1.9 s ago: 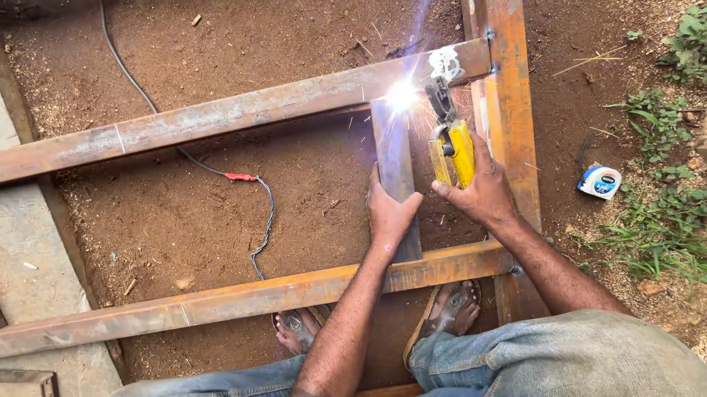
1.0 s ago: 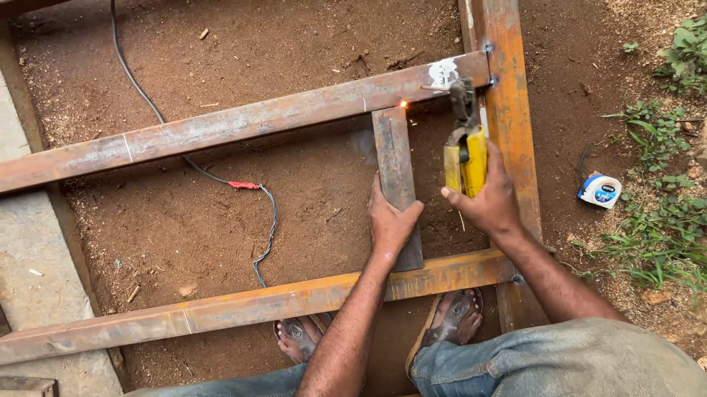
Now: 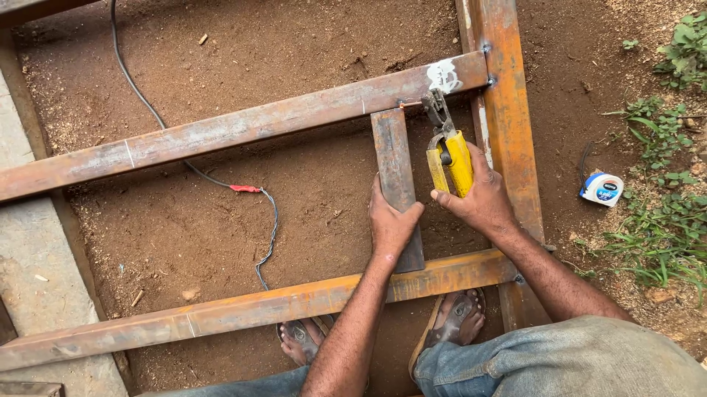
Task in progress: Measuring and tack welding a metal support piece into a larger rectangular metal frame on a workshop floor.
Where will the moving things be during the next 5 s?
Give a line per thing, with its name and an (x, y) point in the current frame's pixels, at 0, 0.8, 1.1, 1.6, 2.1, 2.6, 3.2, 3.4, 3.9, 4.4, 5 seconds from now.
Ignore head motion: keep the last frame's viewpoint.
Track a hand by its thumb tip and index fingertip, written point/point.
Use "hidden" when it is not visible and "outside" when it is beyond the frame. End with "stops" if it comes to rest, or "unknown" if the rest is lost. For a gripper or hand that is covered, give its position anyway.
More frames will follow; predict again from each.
yellow welding electrode holder: (450, 154) (448, 157) (447, 156) (455, 161) (457, 160) (618, 168) (636, 208) (612, 216) (655, 207) (479, 169) (440, 146)
short metal support tube: (397, 187) (396, 190) (394, 190) (394, 190) (394, 189) (394, 184) (366, 177) (370, 181) (383, 177) (383, 176) (386, 182)
left hand: (419, 206)/(378, 173) (418, 207)/(381, 175) (418, 207)/(379, 177) (417, 207)/(376, 174) (417, 206)/(375, 174) (416, 203)/(372, 173) (391, 195)/(344, 166) (395, 198)/(350, 169) (406, 195)/(362, 164) (403, 193)/(361, 163) (407, 200)/(366, 166)
right hand: (432, 194)/(465, 144) (431, 195)/(461, 146) (431, 196)/(462, 148) (434, 199)/(472, 154) (436, 200)/(473, 153) (572, 209)/(633, 171) (615, 234)/(640, 213) (603, 239)/(638, 221) (636, 218)/(647, 215) (475, 200)/(475, 152) (422, 184)/(452, 133)

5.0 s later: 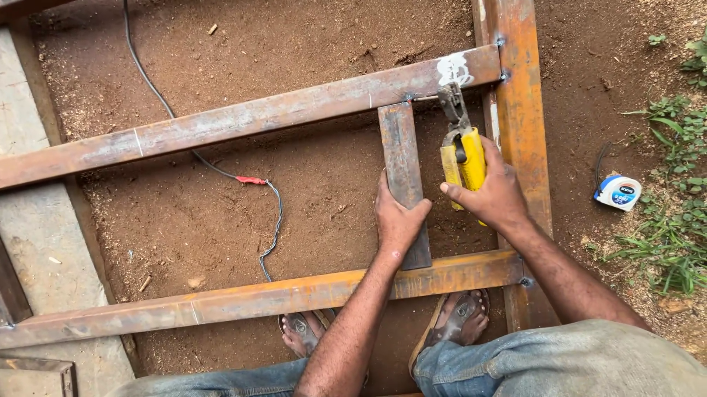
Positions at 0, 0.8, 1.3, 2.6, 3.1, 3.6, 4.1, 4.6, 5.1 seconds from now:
yellow welding electrode holder: (463, 150) (451, 148) (446, 149) (456, 151) (462, 145) (462, 152) (470, 158) (500, 151) (519, 161)
left hand: (426, 203)/(385, 168) (425, 202)/(383, 167) (425, 203)/(383, 169) (430, 205)/(388, 172) (425, 207)/(386, 172) (425, 210)/(383, 176) stops
right hand: (443, 188)/(475, 137) (434, 186)/(467, 135) (442, 188)/(472, 128) (436, 196)/(470, 138) (435, 189)/(469, 138) (434, 194)/(468, 145) (437, 198)/(470, 150) (457, 195)/(493, 156) (484, 193)/(515, 152)

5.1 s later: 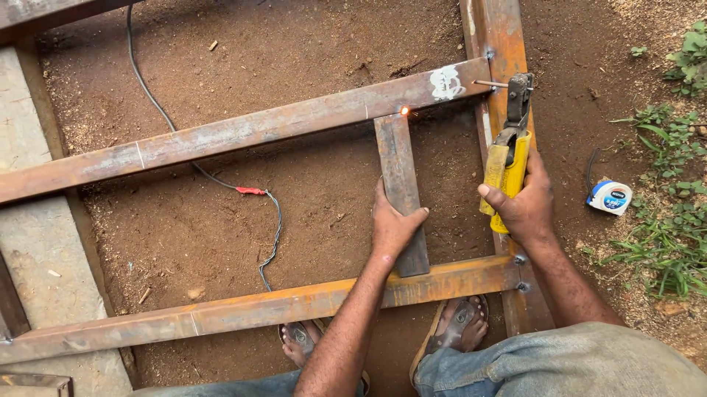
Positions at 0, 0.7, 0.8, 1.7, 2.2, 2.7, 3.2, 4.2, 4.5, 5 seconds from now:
yellow welding electrode holder: (507, 165) (601, 189) (630, 212) (693, 259) stops
blue and white tape measure: (610, 197) (610, 197) (610, 197) (659, 218) (698, 299) (548, 294) (459, 263) (306, 139) (306, 137) (294, 173)
short metal support tube: (401, 193) (345, 203) (345, 203) (411, 197) (420, 178) (419, 180) (416, 193) stops
left hand: (425, 211)/(380, 176) (311, 125)/(321, 127) (296, 124)/(306, 126) (415, 282)/(408, 239) (426, 269)/(418, 228) (427, 268)/(410, 232) (461, 252)/(431, 194) (319, 135)/(311, 132) (322, 130)/(313, 128) (312, 174)/(306, 165)
right hand: (480, 188)/(511, 145) (589, 211)/(603, 170) (622, 225)/(634, 189) (613, 213)/(610, 187) (627, 230)/(636, 195) (518, 266)/(507, 246) (454, 247)/(454, 242) (536, 186)/(539, 182) (484, 229)/(488, 219) (433, 271)/(449, 234)

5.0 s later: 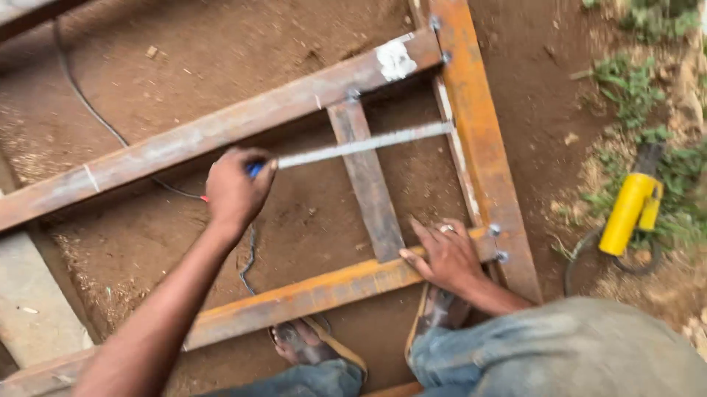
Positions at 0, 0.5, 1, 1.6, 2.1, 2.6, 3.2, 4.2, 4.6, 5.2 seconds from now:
blue and white tape measure: (254, 170) (309, 264) (319, 252) (320, 257) (319, 257) (320, 258) (318, 259) (266, 147) (276, 135) (272, 141)
left hand: (275, 170)/(269, 162) (328, 262)/(320, 257) (332, 252)/(325, 247) (332, 255)/(325, 250) (332, 254)/(325, 250) (333, 256)/(326, 252) (332, 254)/(324, 252) (284, 140)/(277, 142) (292, 129)/(285, 130) (293, 136)/(276, 124)
right hand: (406, 256)/(418, 219) (397, 266)/(422, 248) (400, 256)/(416, 246) (401, 252)/(417, 244) (402, 252)/(417, 245) (403, 253)/(419, 246) (402, 255)/(417, 245) (406, 261)/(423, 251) (407, 260)/(423, 249) (404, 259)/(419, 246)

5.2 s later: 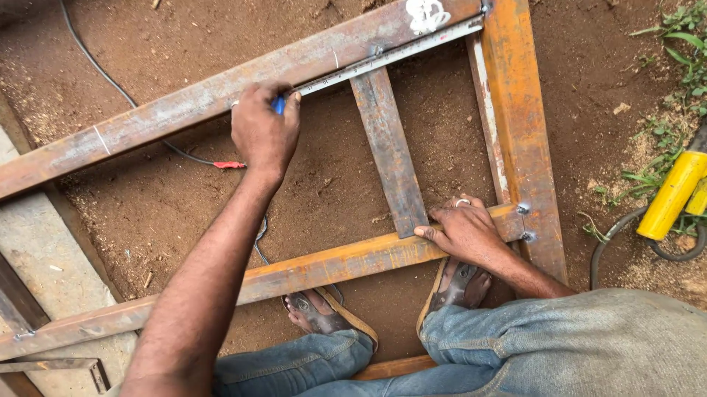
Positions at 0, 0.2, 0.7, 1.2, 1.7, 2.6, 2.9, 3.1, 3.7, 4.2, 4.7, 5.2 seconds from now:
yellow welding electrode holder: (679, 190) (679, 190) (679, 190) (679, 190) (679, 190) (679, 190) outside outside (637, 227) (531, 246) (519, 252) (508, 248)
blue and white tape measure: (277, 105) (285, 133) (292, 110) (291, 134) (338, 202) stops
short metal support tube: (389, 151) (384, 139) (386, 149) (388, 152) (388, 141) (386, 141) (412, 127) (415, 131) (404, 126) (409, 130) (410, 134) (406, 130)
left hand: (300, 99)/(281, 85) (312, 125)/(263, 82) (303, 99)/(296, 98) (321, 132)/(299, 95) (399, 163)/(369, 137) (411, 182)/(393, 147) (438, 211)/(420, 166) (440, 222)/(421, 161) (434, 215)/(408, 158) (436, 218)/(409, 159) (436, 223)/(411, 167) (433, 219)/(409, 165)
right hand: (418, 232)/(434, 218) (416, 227)/(433, 213) (417, 235)/(433, 221) (419, 237)/(436, 225) (419, 232)/(435, 219) (634, 187)/(638, 176) (696, 196)/outside (693, 203)/outside (678, 233)/(648, 225) (533, 296)/(539, 224) (525, 300)/(528, 232) (516, 295)/(520, 229)

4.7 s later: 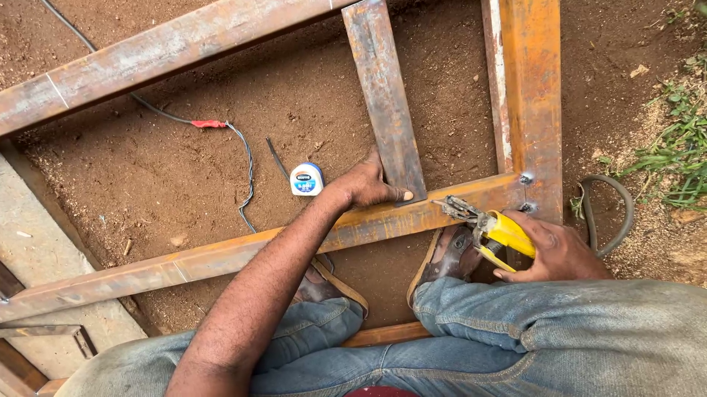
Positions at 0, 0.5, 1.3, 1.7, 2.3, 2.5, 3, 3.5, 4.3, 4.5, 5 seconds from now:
yellow welding electrode holder: (498, 234) (484, 229) (483, 231) (484, 232) (479, 231) (479, 235) stops
left hand: (410, 199)/(385, 138) (407, 195)/(383, 137) (407, 196)/(387, 141) (410, 197)/(387, 139) (409, 196)/(384, 133) (408, 195)/(383, 134) (405, 194)/(385, 139) (406, 196)/(385, 141) (411, 198)/(386, 146) (412, 198)/(387, 138) (413, 202)/(396, 155)

